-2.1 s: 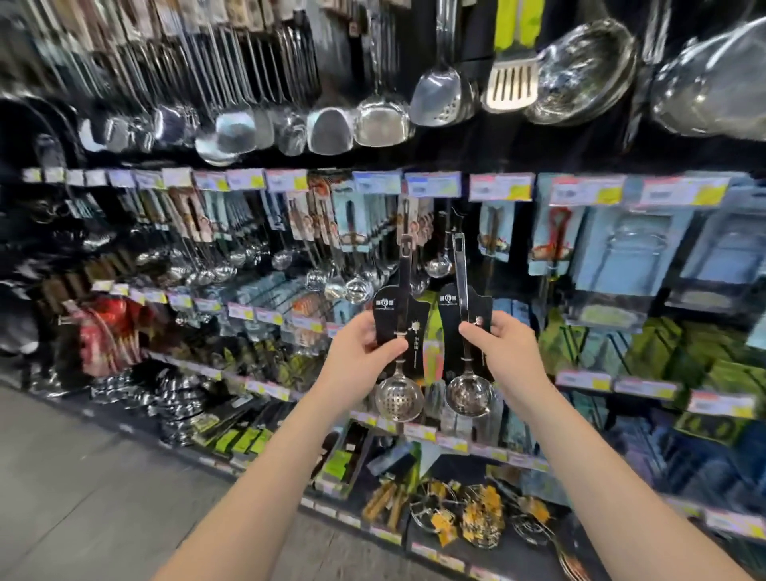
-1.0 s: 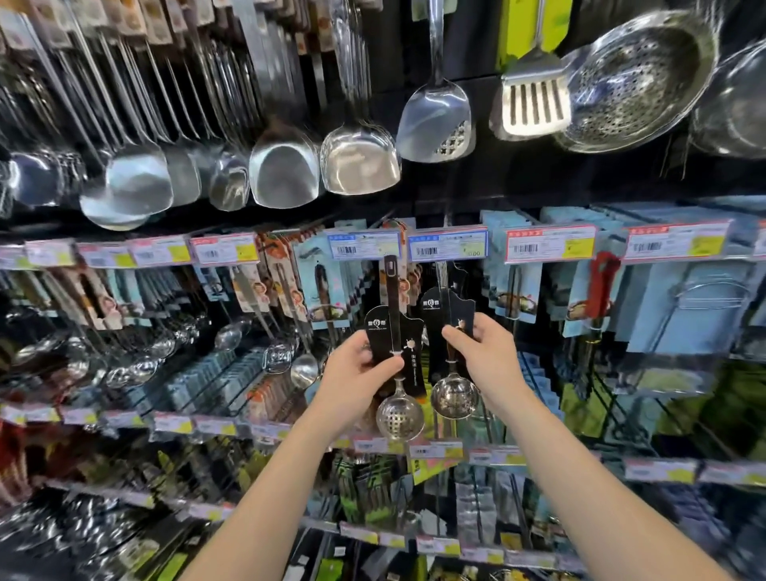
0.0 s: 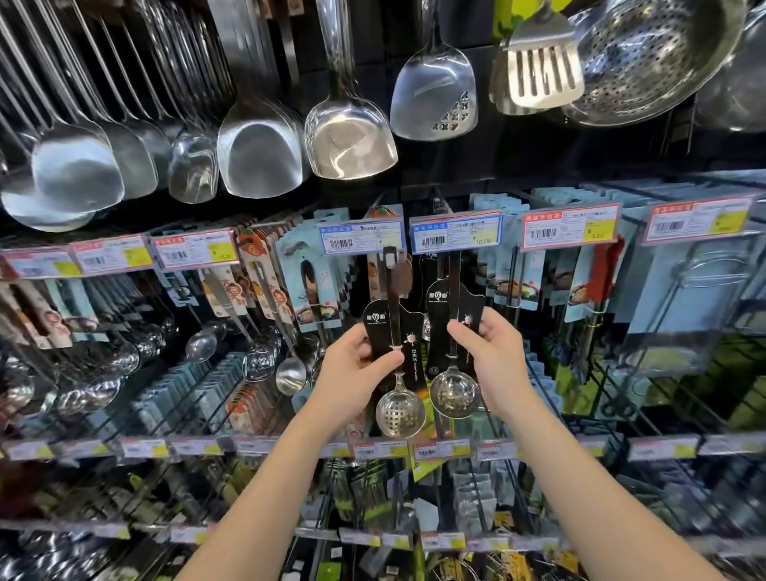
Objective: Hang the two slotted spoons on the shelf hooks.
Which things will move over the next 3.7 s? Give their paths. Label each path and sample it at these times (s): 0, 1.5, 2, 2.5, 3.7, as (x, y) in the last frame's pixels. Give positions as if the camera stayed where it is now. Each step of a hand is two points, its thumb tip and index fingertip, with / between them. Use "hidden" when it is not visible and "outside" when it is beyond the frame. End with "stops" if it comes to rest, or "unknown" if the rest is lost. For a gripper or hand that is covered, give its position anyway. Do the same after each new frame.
slotted steel spoon with black packaging: (396, 343) (432, 354) (449, 339) (446, 318) (448, 310)
slotted steel spoon with black packaging: (454, 326) (450, 273) (450, 273) (450, 273) hidden
left hand: (399, 355)/(396, 333) (433, 366)/(429, 349) (448, 348)/(445, 326) (448, 330)/(439, 314) (449, 313)/(440, 301)
right hand: (452, 326)/(448, 312) (470, 323)/(464, 314) (452, 321)/(455, 302) (450, 304)/(454, 281) (447, 288)/(451, 269)

